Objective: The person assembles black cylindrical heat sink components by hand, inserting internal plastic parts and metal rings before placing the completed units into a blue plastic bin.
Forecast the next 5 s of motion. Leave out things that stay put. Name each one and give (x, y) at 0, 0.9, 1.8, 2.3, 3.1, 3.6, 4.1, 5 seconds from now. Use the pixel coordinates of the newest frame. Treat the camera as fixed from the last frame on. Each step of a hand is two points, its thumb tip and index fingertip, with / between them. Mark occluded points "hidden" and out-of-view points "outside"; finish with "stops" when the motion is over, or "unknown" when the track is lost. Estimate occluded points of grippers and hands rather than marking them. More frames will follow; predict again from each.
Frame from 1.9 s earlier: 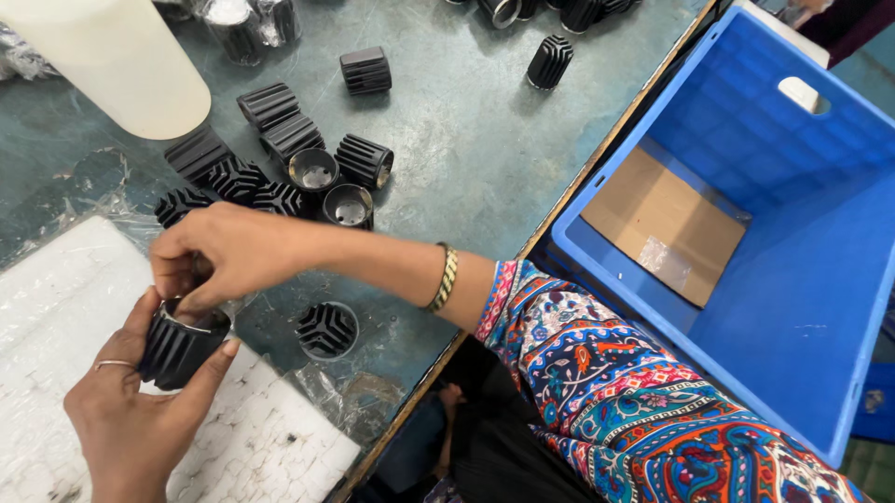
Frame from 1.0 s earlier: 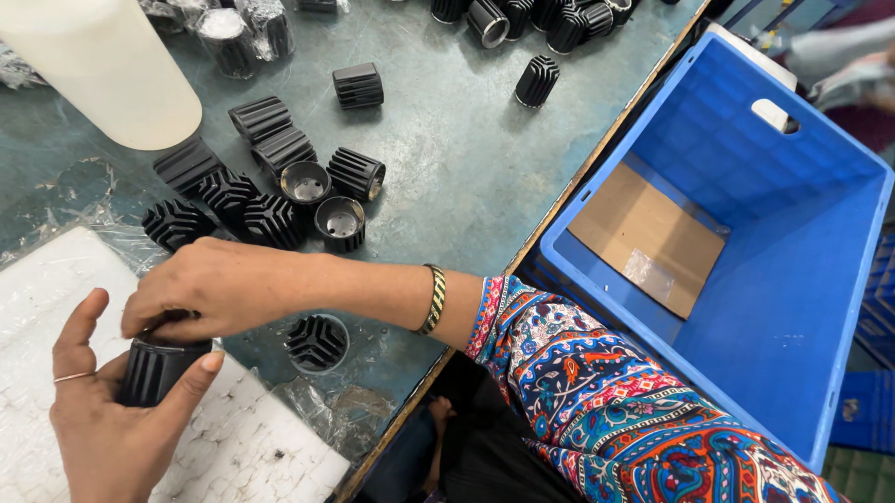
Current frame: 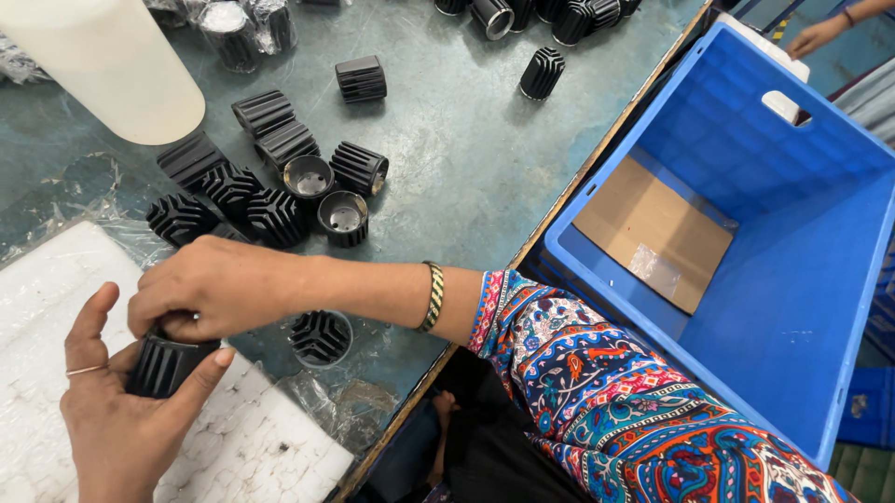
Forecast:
black finned heat sink: (171, 363) (179, 358) (200, 347) (196, 342) (161, 323) (146, 336) (175, 337) (207, 329)
yellowish tape strip: hidden hidden hidden (109, 386) (118, 396) (153, 383) (213, 361) (195, 393)
left hand: (219, 361)/(99, 295) (230, 352)/(118, 287) (257, 366)/(184, 321) (254, 349)/(169, 322) (188, 338)/(129, 316) (171, 343)/(102, 316) (195, 339)/(139, 316) (227, 334)/(159, 316)
right hand: (170, 330)/(147, 333) (179, 324)/(154, 326) (195, 308)/(180, 297) (187, 278)/(168, 280) (215, 290)/(203, 289) (250, 307)/(235, 302) (274, 302)/(251, 291) (216, 316)/(183, 300)

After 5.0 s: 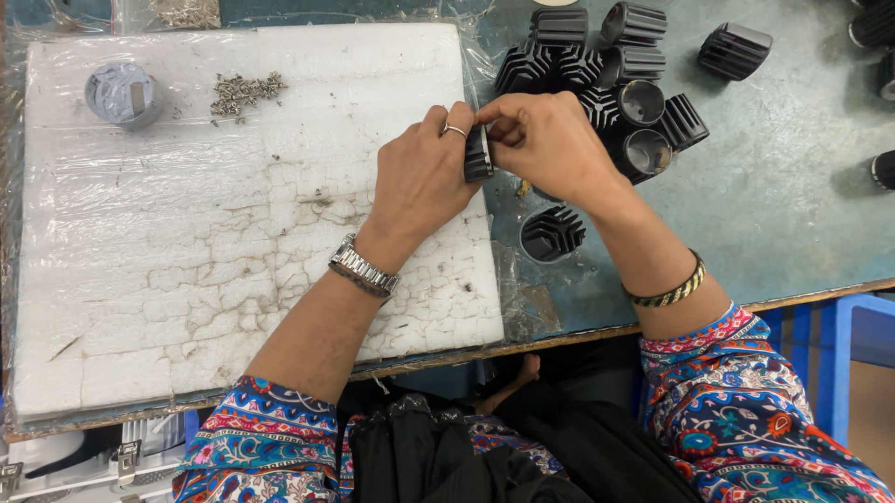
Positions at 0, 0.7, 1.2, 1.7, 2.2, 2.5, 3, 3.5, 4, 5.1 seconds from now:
black finned heat sink: (477, 152) (479, 151) (473, 148) (471, 137) (447, 124) (453, 124) (464, 136) (461, 147) (460, 145) (448, 129)
left hand: (480, 168)/(464, 117) (487, 172)/(464, 124) (500, 180)/(475, 121) (503, 174)/(478, 101) (495, 150)/(449, 103) (489, 152)/(455, 91) (481, 161)/(472, 103) (483, 153)/(476, 111) (483, 150)/(474, 109) (485, 148)/(457, 97)
right hand: (494, 147)/(482, 118) (499, 138)/(484, 115) (498, 141)/(483, 115) (509, 118)/(489, 106) (513, 122)/(503, 108) (492, 121)/(472, 101) (501, 124)/(485, 112) (496, 135)/(494, 127) (493, 129)/(490, 121) (494, 130)/(477, 106)

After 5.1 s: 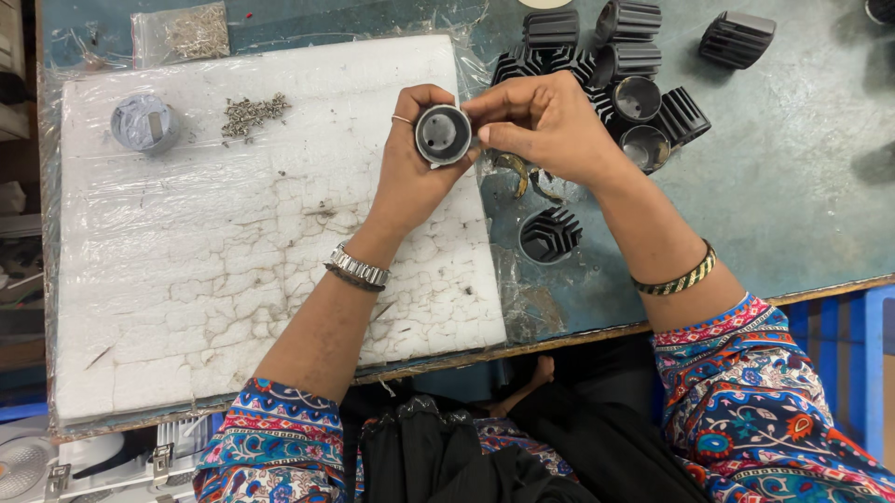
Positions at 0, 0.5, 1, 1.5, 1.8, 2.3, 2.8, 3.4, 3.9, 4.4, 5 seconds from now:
left hand: (481, 151)/(449, 104) (482, 152)/(448, 103) (485, 153)/(452, 106) (484, 154)/(451, 106) (481, 150)/(444, 104) (483, 151)/(447, 105) (475, 148)/(442, 105) (480, 148)/(444, 108) (485, 154)/(453, 115) (490, 159)/(467, 117) (490, 159)/(465, 118)
right hand: (486, 133)/(468, 111) (482, 139)/(466, 110) (487, 128)/(470, 113) (485, 125)/(469, 112) (478, 130)/(463, 105) (481, 124)/(464, 108) (470, 136)/(457, 106) (482, 132)/(465, 91) (508, 116)/(490, 107) (491, 126)/(480, 107) (498, 119)/(483, 108)

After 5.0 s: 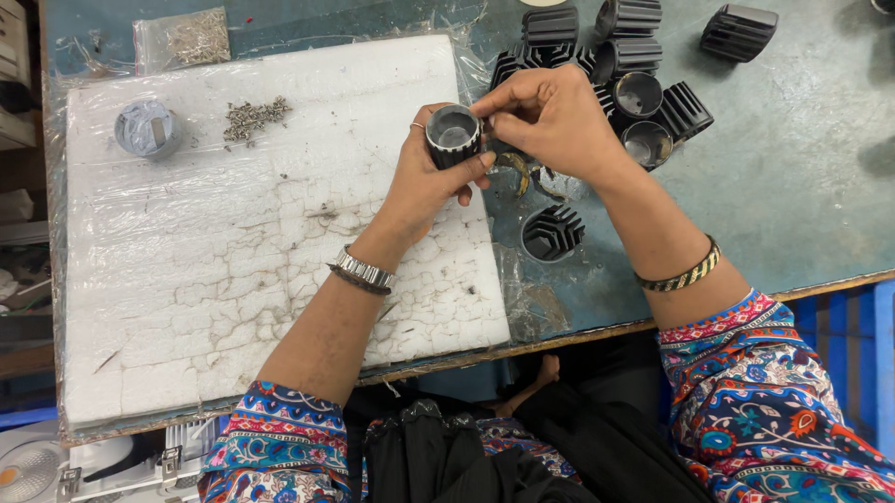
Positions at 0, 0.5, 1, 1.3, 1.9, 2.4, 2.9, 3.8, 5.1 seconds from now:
black finned heat sink: (453, 136) (459, 140) (464, 142) (467, 147) (478, 152) (463, 153) (465, 155) (455, 145) (483, 142)
left hand: (488, 160)/(462, 119) (493, 168)/(469, 120) (497, 169)/(471, 116) (501, 170)/(477, 118) (506, 176)/(483, 123) (492, 170)/(469, 125) (494, 174)/(470, 127) (493, 172)/(468, 119) (511, 174)/(476, 107)
right hand: (496, 119)/(480, 109) (503, 115)/(485, 88) (504, 134)/(487, 90) (511, 122)/(500, 85) (504, 132)/(492, 77) (499, 133)/(480, 66) (492, 139)/(482, 74) (511, 107)/(505, 90) (531, 134)/(516, 112)

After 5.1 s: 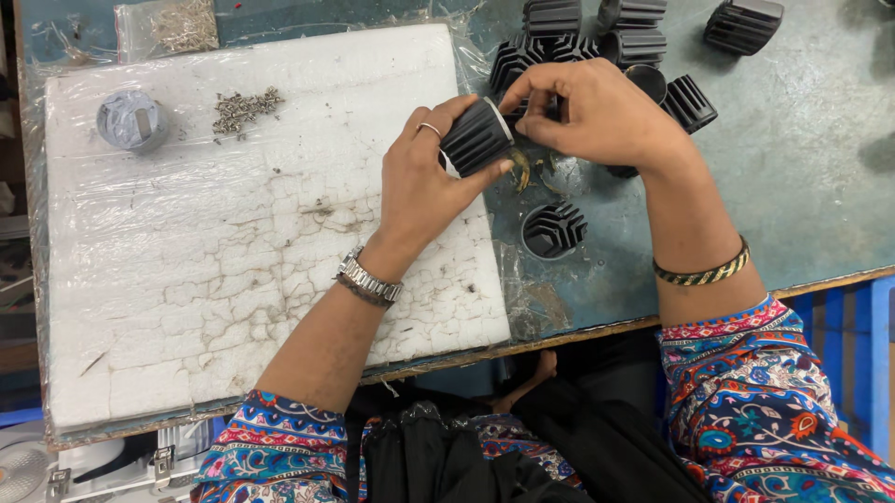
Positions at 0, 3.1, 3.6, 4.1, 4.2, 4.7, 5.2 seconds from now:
black finned heat sink: (475, 137) hidden hidden hidden (773, 45) stops
black finned heat sink: (554, 229) (554, 229) (554, 229) (554, 229) (554, 229) (554, 229) (510, 206)
black finned heat sink: (624, 168) (624, 168) (624, 168) (624, 168) (624, 168) (475, 117) (465, 114)

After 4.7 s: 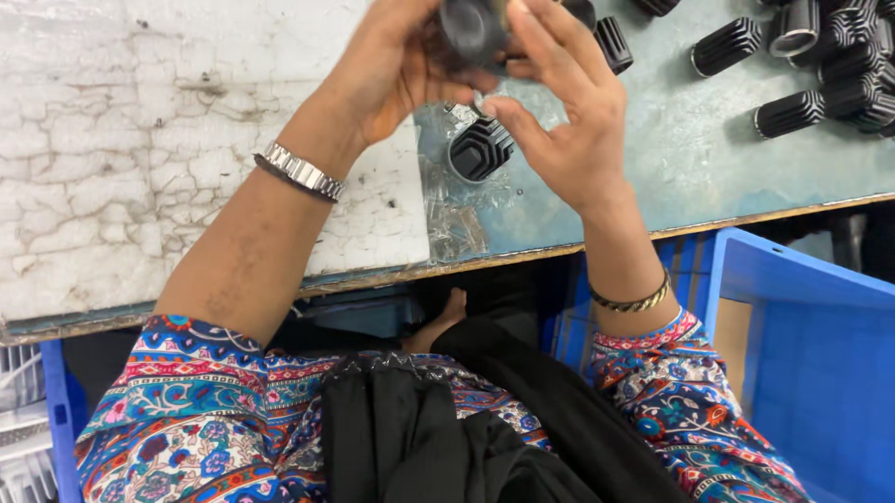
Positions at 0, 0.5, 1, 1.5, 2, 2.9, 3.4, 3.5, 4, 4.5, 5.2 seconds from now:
black finned heat sink: (481, 148) (473, 153) (499, 123) (488, 145) (563, 109) (449, 16) outside outside (442, 14) outside (434, 15)
black finned heat sink: (468, 34) (444, 32) (450, 37) (459, 50) (472, 121) (470, 135) stops
left hand: outside/(479, 22) (425, 0)/(427, 16) (427, 5)/(441, 39) (460, 30)/(470, 32) (479, 152)/(495, 101) (469, 57)/outside (441, 18)/outside (445, 22)/outside (463, 56)/outside (429, 13)/outside outside
right hand: (501, 104)/(531, 28) (463, 179)/(491, 122) (501, 150)/(535, 86) (491, 161)/(521, 117) (614, 112)/(569, 95) outside outside outside (465, 14)/outside outside (462, 6)/outside

